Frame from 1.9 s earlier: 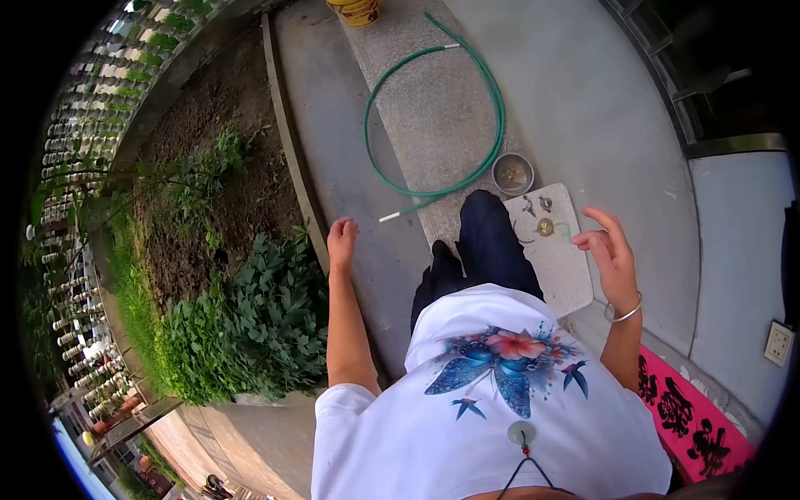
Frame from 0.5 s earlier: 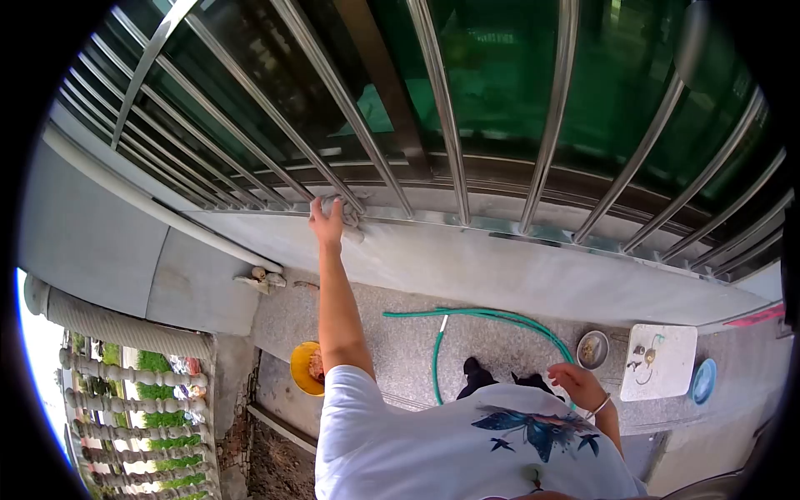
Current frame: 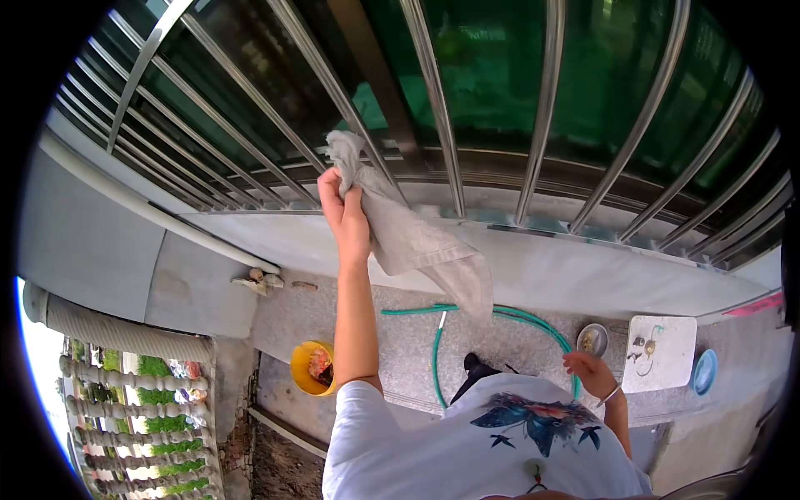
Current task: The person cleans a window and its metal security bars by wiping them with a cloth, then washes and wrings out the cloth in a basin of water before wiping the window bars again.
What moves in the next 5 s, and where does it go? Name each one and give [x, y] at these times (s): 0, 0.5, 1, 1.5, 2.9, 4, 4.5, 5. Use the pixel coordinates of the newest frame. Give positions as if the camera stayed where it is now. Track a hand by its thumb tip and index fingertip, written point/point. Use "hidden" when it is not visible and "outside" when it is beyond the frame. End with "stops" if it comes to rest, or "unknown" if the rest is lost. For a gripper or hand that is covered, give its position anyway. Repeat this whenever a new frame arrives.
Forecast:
gray cloth: [402, 231] [396, 104] [456, 295] [433, 316] [376, 99] [291, 98] [310, 122] [328, 145]
left hand: [354, 186]/[344, 167] [415, 95]/[379, 77] [439, 298]/[454, 287] [387, 340]/[389, 329] [217, 184]/[217, 178] [208, 163]/[195, 159] stops
right hand: [572, 363]/[566, 357] [575, 369]/[568, 366] [499, 319]/[501, 301] [440, 313]/[433, 297] [390, 118]/[359, 96] [289, 120]/[271, 118] outside [327, 153]/[313, 155]

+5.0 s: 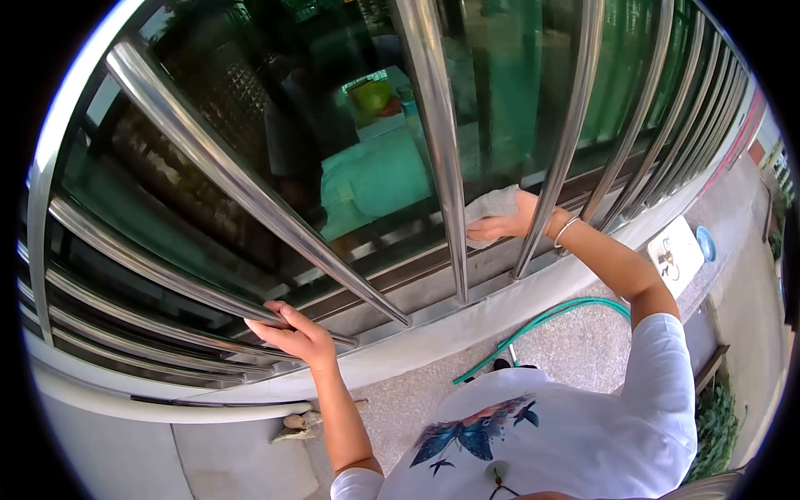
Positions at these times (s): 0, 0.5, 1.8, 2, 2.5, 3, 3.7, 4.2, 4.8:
gray cloth: [492, 210] [527, 203] [449, 12] [410, 140] [510, 223] [512, 297] [548, 220] [488, 226] [513, 241]
right hand: [491, 221]/[472, 230] [534, 213]/[534, 191] [441, 23]/outside [438, 153]/[406, 157] [518, 235]/[518, 214] [515, 305]/[519, 275] [553, 231]/[567, 220] [483, 231]/[468, 231] [547, 233]/[549, 224]

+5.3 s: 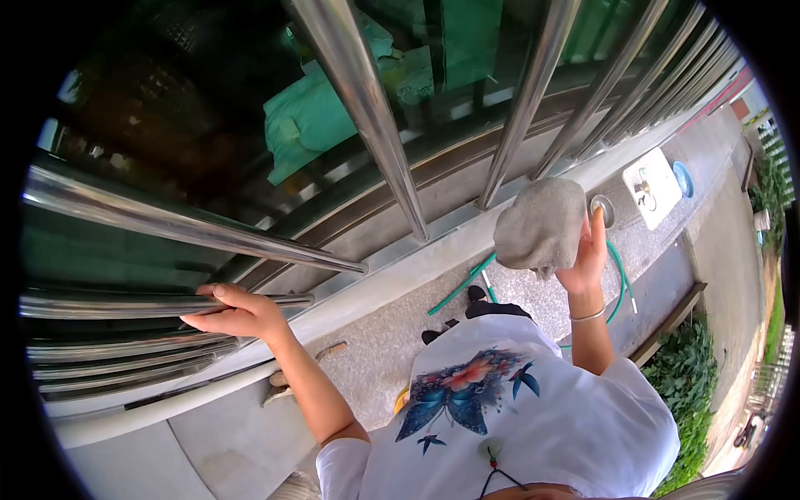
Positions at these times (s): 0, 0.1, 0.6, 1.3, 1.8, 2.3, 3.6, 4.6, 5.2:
gray cloth: [540, 226] [522, 231] [346, 27] outside [292, 172] hidden [335, 365] [223, 207] [73, 265]
left hand: [217, 288]/[180, 307] [217, 289]/[181, 306] [217, 291]/[178, 310] [221, 294]/[184, 301] [220, 291]/[184, 295] [222, 290]/[185, 291] [371, 369]/[338, 335] [239, 217]/[250, 194] [96, 259]/[69, 274]
right hand: [592, 213]/[561, 195] [571, 219]/[545, 196] [321, 55]/[293, 5] unknown

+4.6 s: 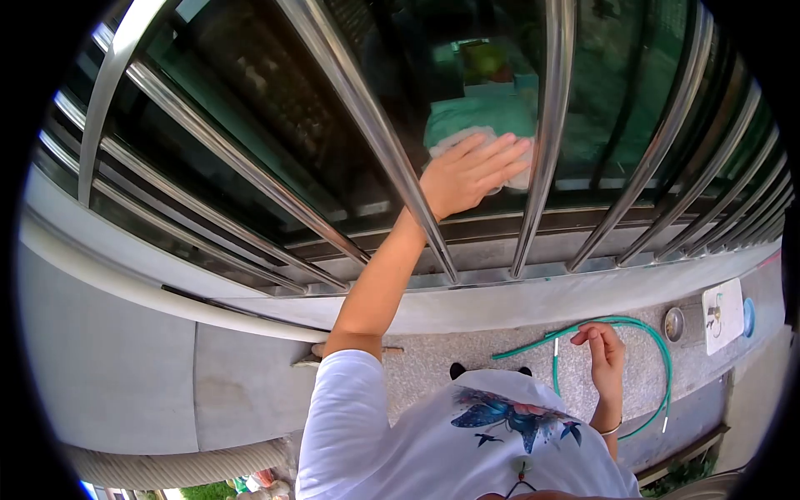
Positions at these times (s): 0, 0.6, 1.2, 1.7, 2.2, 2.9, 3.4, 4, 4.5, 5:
gray cloth: [481, 152] [289, 85] [404, 241] [268, 204] [340, 225] [346, 120] [368, 222] [335, 281] [329, 230] [272, 295]
left hand: [487, 170]/[519, 157] [321, 102]/[278, 88] [397, 237]/[400, 227] [270, 214]/[251, 195] [343, 233]/[343, 224] [334, 112]/[328, 91] [383, 231]/[389, 221] [319, 270]/[310, 257] [346, 243]/[347, 230] [265, 297]/[254, 284]
right hand: [591, 331]/[582, 330] [607, 318]/[597, 318] [602, 322]/[592, 323] [566, 308]/[558, 309] [563, 316]/[555, 317] [553, 317]/[548, 319] [530, 325]/[526, 325] [518, 337]/[515, 336] [531, 338]/[527, 338] [465, 308]/[459, 293]

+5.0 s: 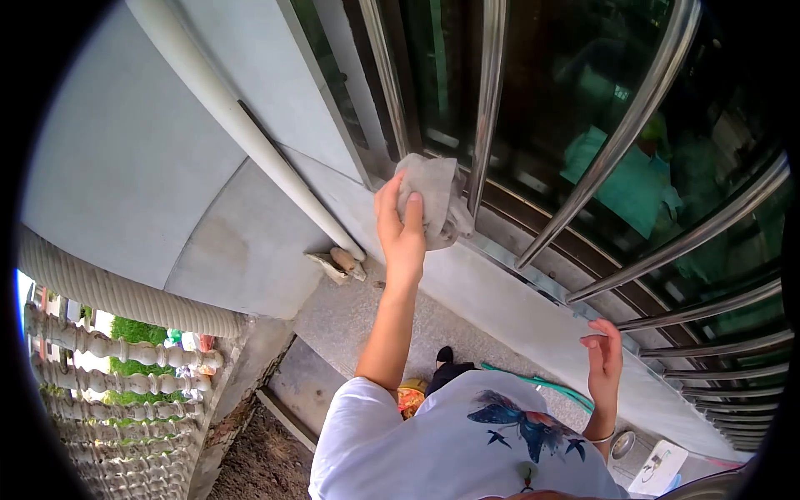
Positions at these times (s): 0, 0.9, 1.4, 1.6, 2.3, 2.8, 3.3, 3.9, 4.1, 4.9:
gray cloth: [432, 200] [432, 49] [435, 150] [449, 228] [583, 370] [616, 496] outside outside outside hidden
left hand: [425, 196]/[417, 172] [484, 51]/[461, 14] [450, 164]/[430, 140] [453, 225]/[458, 194] [601, 361]/[607, 351] [612, 488]/[626, 484] outside outside outside unknown
right hand: [592, 341]/[594, 325] [576, 325]/[575, 311] [582, 342]/[578, 334] [586, 347]/[581, 341] [578, 389]/[580, 377] outside outside outside outside unknown

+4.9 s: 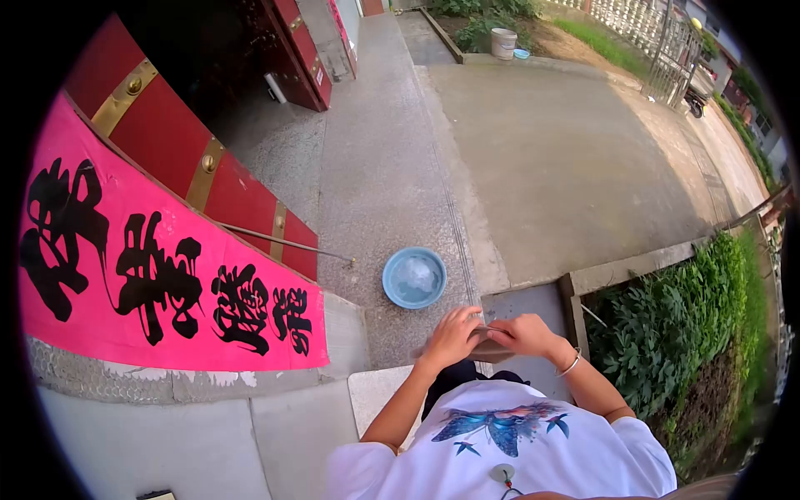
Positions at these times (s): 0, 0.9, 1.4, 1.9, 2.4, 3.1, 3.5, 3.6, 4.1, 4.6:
gray cloth: [489, 345] [396, 255] [411, 281] [402, 265] [414, 282] [412, 265] [408, 256] [405, 254] [396, 249] [408, 261]
left hand: [477, 333]/[479, 318] [398, 277]/[397, 273] [423, 298]/[419, 293] [407, 271]/[405, 269] [427, 296]/[425, 293] [414, 274]/[407, 270] [410, 258]/[404, 255] [406, 256]/[402, 253] [388, 244]/[405, 242] [411, 261]/[405, 264]
right hand: [492, 335]/[495, 331] [414, 251]/[414, 252] [429, 281]/[424, 282] [412, 265]/[403, 263] [423, 283]/[418, 285] [417, 255]/[409, 255] [409, 263]/[400, 255] [405, 259]/[398, 253] [400, 245]/[395, 244] [414, 259]/[411, 260]

